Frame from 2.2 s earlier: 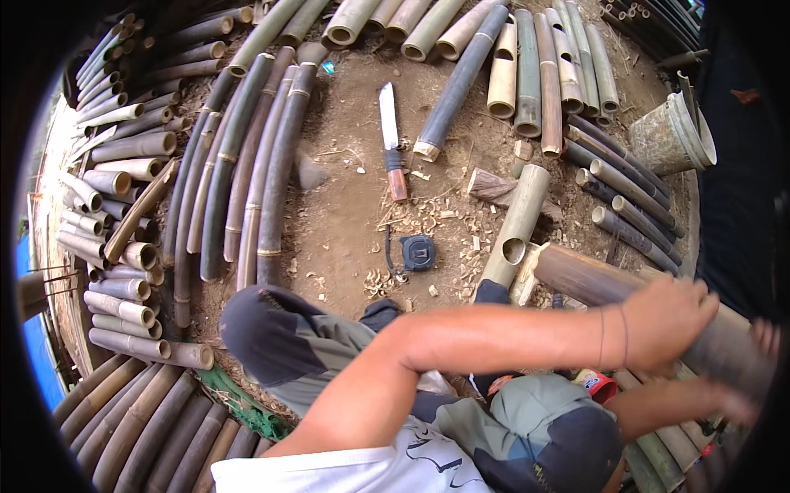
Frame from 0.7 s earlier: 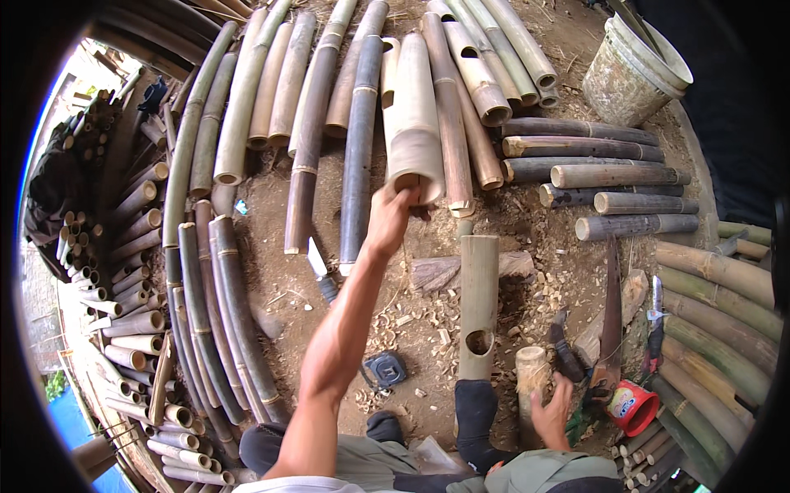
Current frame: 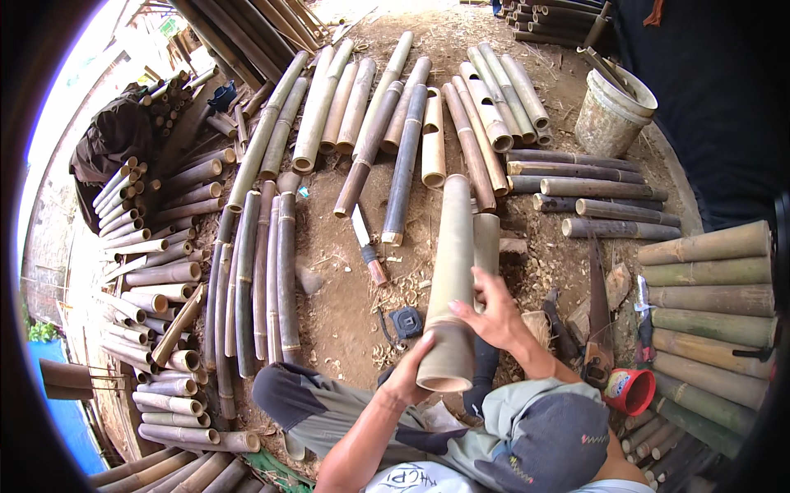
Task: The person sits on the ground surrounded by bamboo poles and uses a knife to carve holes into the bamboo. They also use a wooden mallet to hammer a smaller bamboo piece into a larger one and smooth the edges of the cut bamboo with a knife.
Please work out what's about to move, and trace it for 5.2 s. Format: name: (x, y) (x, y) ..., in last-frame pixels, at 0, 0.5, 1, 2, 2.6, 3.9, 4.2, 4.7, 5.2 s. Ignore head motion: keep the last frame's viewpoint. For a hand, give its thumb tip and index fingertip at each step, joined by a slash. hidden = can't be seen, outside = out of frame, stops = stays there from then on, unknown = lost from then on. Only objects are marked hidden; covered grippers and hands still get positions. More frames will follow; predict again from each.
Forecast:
thick grey-green bamboo tube: (453, 271) (450, 279) (479, 288) (466, 293) (560, 258) (483, 285) stops
pale green bamboo tube with two holes: (486, 246) (486, 246) (486, 246) (486, 246) (482, 300) (437, 299) (461, 300) (463, 306) (454, 300)
dark curved carving knife: (559, 327) (559, 327) (559, 327) (559, 327) (559, 327) (559, 327) (559, 327) (559, 314) (580, 318)
left hand: (432, 327)/(468, 336) (403, 277)/(469, 275) (447, 324)/(497, 323) (465, 333)/(481, 325) (499, 315)/(468, 298) (421, 311)/(446, 312) (448, 317)/(460, 292) (471, 359)/(441, 332) (472, 341)/(433, 317)
right hand: (470, 294)/(486, 265) (574, 322)/(571, 315) (501, 278)/(467, 290) (489, 252)/(454, 271) (546, 298)/(549, 278) (472, 308)/(494, 293) (478, 306)/(503, 290) (560, 335)/(564, 317) (577, 338)/(587, 316)

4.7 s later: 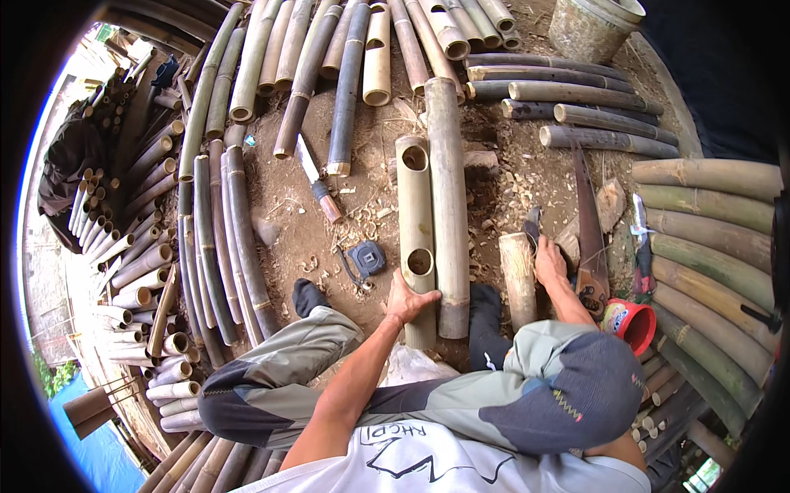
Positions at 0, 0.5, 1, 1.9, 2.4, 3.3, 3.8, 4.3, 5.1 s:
pale green bamboo tube with two holes: (417, 237) (408, 222) (419, 221) (412, 228) (414, 230) (413, 220) (413, 224) (410, 201) (394, 45)
dark curved carving knife: (535, 234) (558, 239) (581, 246) (487, 269) (480, 267) (473, 143) (471, 146) (535, 183) (529, 205)
left hand: (437, 294)/(403, 266) (436, 273)/(390, 252) (443, 269)/(397, 250) (442, 277)/(390, 254) (442, 280)/(392, 257) (445, 293)/(392, 269) (446, 298)/(394, 276) (438, 259)/(395, 240) (445, 73)/(428, 73)
right hand: (539, 257)/(542, 237) (558, 262)/(567, 237) (569, 266)/(582, 240) (480, 271)/(480, 263) (475, 272)/(479, 267) (471, 150)/(458, 142) (474, 149)/(461, 142) (531, 208)/(545, 182) (598, 238)/(618, 216)

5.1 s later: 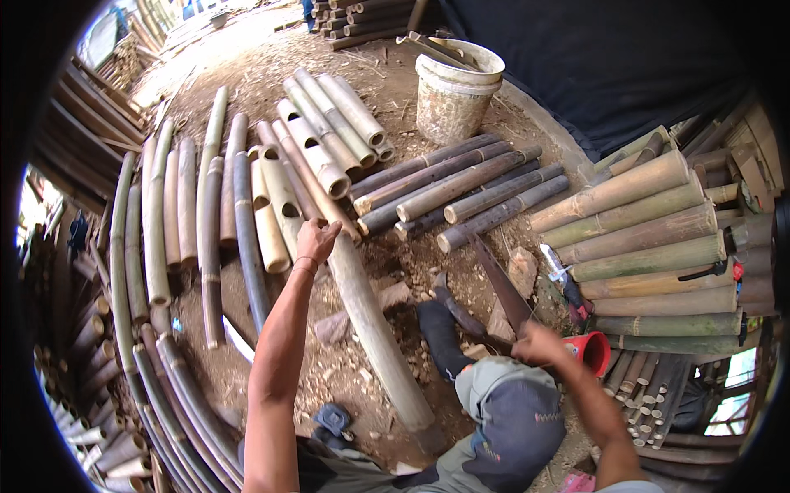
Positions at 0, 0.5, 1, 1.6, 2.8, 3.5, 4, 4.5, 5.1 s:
pale green bamboo tube with two holes: (286, 207) (297, 176) stops
dirty white plastic bucket: (456, 92) (458, 91) (472, 79) (478, 70) (458, 87) (455, 101) (455, 99) (467, 90) (473, 86)
wide green split bamboo piece: hidden (451, 53) (451, 53) (460, 97) (526, 105) (495, 44) stops
grey-green split bamboo piece: hidden (434, 63) (430, 65) (453, 67) stops
brown bamboo slat: hidden hidden hidden hidden hidden hidden hidden (487, 96) (494, 37)
left hand: (340, 224)/(325, 225) (402, 112)/(375, 122) (435, 40)/(410, 44) (455, 72)/(447, 60) (458, 131)/(440, 106) (464, 143)/(448, 130) (468, 143)/(461, 131) (459, 113)/(447, 101) (457, 100)/(447, 85)
right hand: (528, 316)/(538, 286) (473, 100)/(477, 76) (477, 126)/(486, 111) (480, 130)/(490, 104) (525, 121)/(526, 114) (453, 74)/(453, 78) (443, 88)/(433, 84) (466, 87)/(460, 83) (525, 39)/(533, 40)

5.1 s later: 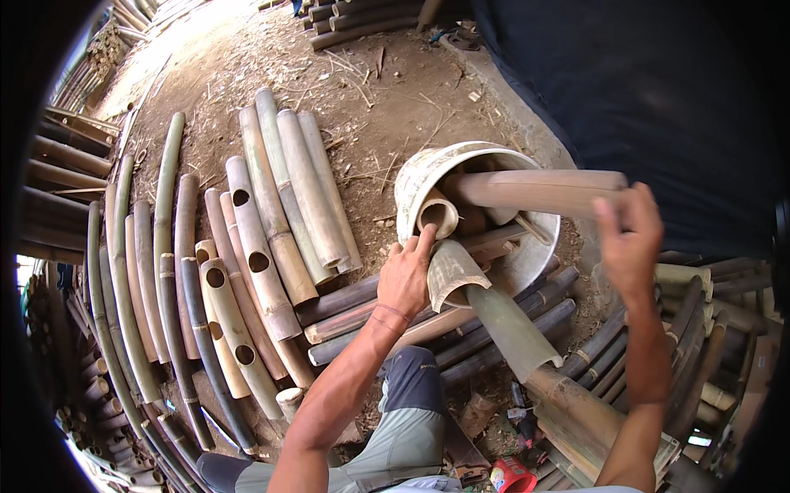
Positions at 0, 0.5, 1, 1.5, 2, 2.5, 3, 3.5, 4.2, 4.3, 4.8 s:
dirty white plastic bucket: (475, 219) (459, 226) (462, 223) (466, 217) (466, 220) (464, 224) (459, 222) (459, 215) (457, 214) (458, 214) (453, 220)
brown bamboo slat: (539, 191) (586, 308) (524, 298) (524, 298) hidden hidden hidden hidden hidden hidden hidden
short tan bamboo tube: hidden (464, 173) (464, 173) (484, 178) (532, 269) (494, 255) stops
short pale green bamboo ring: (434, 203) (434, 203) (434, 203) (508, 202) (560, 308) (556, 284) hidden hidden hidden hidden hidden
left hand: (438, 263)/(429, 226) (411, 269)/(406, 237) (416, 272)/(408, 238) (426, 265)/(419, 233) (421, 279)/(412, 244) (414, 283)/(404, 248) (413, 286)/(403, 249) (418, 269)/(408, 237) (415, 290)/(406, 252) (414, 292)/(405, 255) (406, 282)/(398, 248)
right hand: (598, 202)/(613, 209) (646, 301)/(648, 310) (544, 228)/(541, 215) (490, 217)/(500, 194) (554, 309)/(564, 279) (565, 262)/(540, 242) (451, 233)/(451, 215) (490, 203)/(490, 195) (440, 194)/(440, 187) (442, 194)/(442, 187) (448, 195)/(448, 188)

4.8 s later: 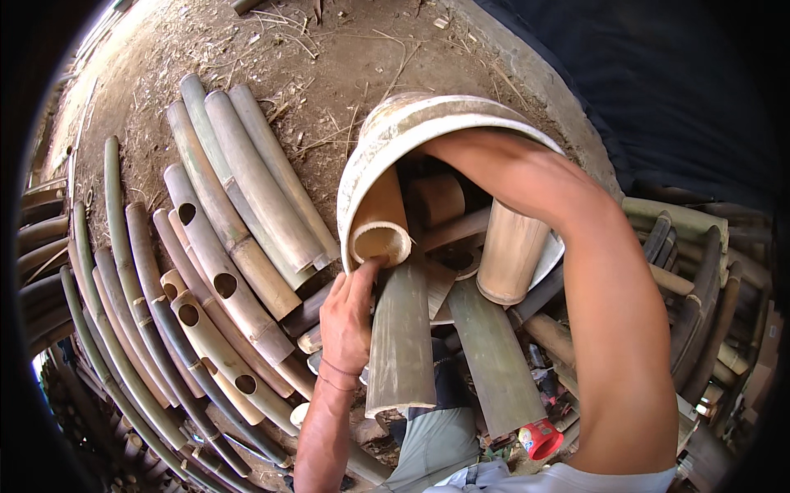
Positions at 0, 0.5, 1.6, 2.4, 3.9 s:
thick grey-green bamboo tube: (364, 463) (364, 463) (364, 463) outside (309, 472)
dirty white plastic bucket: (448, 195) (464, 164) (412, 143) stops
short dark grey bamboo plug: hidden (465, 105) (462, 398) (326, 485) (335, 452)
left hand: (400, 301)/(380, 256) (408, 229)/(386, 179) (360, 472)/(335, 455) outside (287, 490)/(290, 473)
right hand: (434, 152)/(431, 141) (492, 121)/(490, 102) (488, 404)/(450, 380) outside/(314, 473) (329, 461)/(324, 438)

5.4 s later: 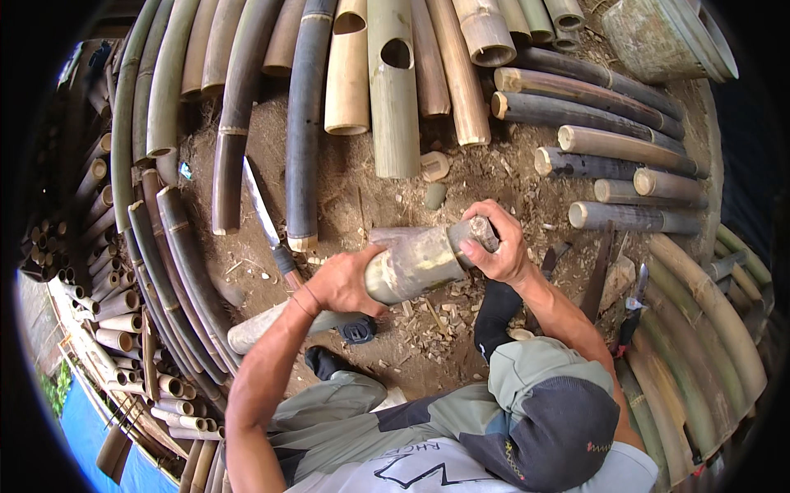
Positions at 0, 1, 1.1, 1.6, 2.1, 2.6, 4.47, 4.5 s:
thick grey-green bamboo tube: (346, 296) (273, 347) stops
short dark grey bamboo plug: (472, 239) (481, 353) (438, 354) (349, 292) (269, 322) (237, 369) (448, 304) (450, 302)
reddish-brown wooden block: (397, 235) (397, 235) (397, 235) (431, 243) (457, 264) stops
large knife with wooden handle: (275, 240) (275, 240) (275, 240) (275, 240) (275, 240) (315, 284) (479, 290) (484, 290)
left hand: (385, 313)/(386, 254) (409, 378)/(387, 317) (445, 385)/(417, 327) (372, 305)/(342, 275) (269, 340)/(266, 306) (252, 390)/(212, 358) (454, 321)/(440, 282) (453, 321)/(440, 281)
right hand: (463, 242)/(470, 217) (508, 351)/(483, 334) (465, 336)/(435, 332) (454, 253)/(429, 226) (340, 300)/(318, 275) (333, 321)/(329, 292) (475, 317)/(484, 307) (477, 320)/(486, 309)

